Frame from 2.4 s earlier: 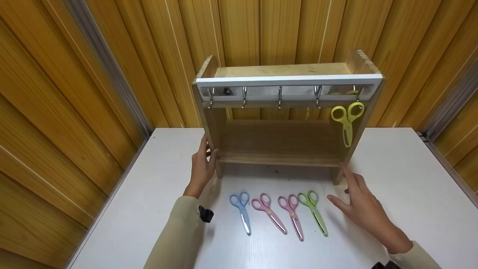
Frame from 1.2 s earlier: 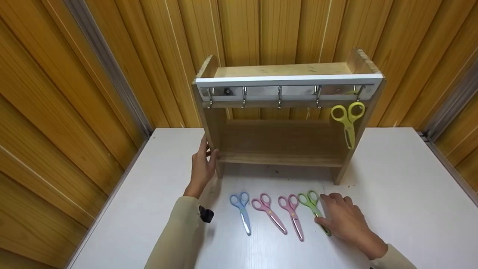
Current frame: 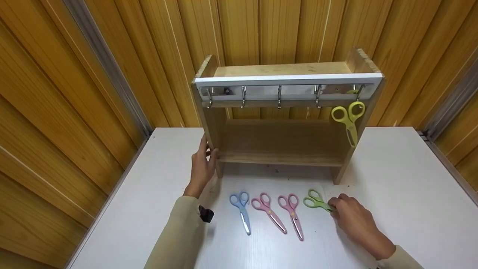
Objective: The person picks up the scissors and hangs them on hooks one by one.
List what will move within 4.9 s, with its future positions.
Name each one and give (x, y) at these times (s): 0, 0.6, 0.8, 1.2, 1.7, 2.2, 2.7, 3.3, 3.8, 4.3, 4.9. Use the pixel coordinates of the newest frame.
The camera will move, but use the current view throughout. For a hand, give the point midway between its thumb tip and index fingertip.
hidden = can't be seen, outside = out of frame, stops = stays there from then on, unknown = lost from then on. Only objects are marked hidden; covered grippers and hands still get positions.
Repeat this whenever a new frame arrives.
green scissors: (323, 205) (324, 205) (324, 206) (324, 207) (324, 200) (325, 180) (325, 153) (319, 128) (314, 124) stops
right hand: (336, 215) (335, 215) (336, 216) (336, 216) (338, 209) (339, 187) (337, 160) (328, 140) (319, 137) (318, 138) (316, 143)

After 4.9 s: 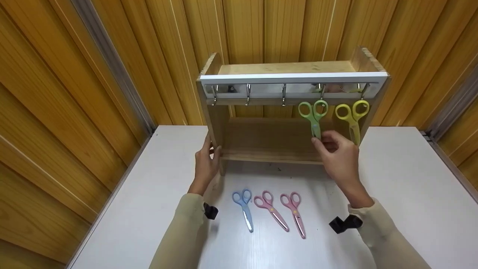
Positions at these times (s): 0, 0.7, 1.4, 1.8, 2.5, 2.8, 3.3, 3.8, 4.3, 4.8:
right hand: (320, 141) (319, 141) (321, 146) (317, 163) (303, 203) (300, 210) (300, 216) (309, 221) (312, 222) (313, 222)

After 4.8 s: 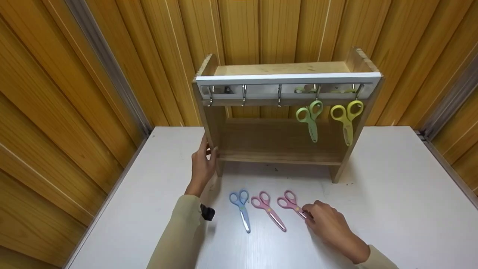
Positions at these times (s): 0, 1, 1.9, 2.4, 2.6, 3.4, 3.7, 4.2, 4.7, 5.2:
pink scissors: (297, 208) (296, 210) (295, 178) (289, 162) (287, 156) (281, 128) stops
right hand: (310, 222) (310, 220) (312, 188) (305, 170) (301, 165) (294, 141) (291, 139) (288, 140) stops

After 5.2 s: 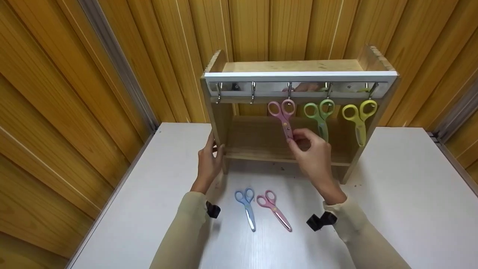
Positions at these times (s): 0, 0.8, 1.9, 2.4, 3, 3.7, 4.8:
right hand: (293, 140) (294, 140) (289, 155) (284, 175) (279, 201) (285, 219) (286, 218)

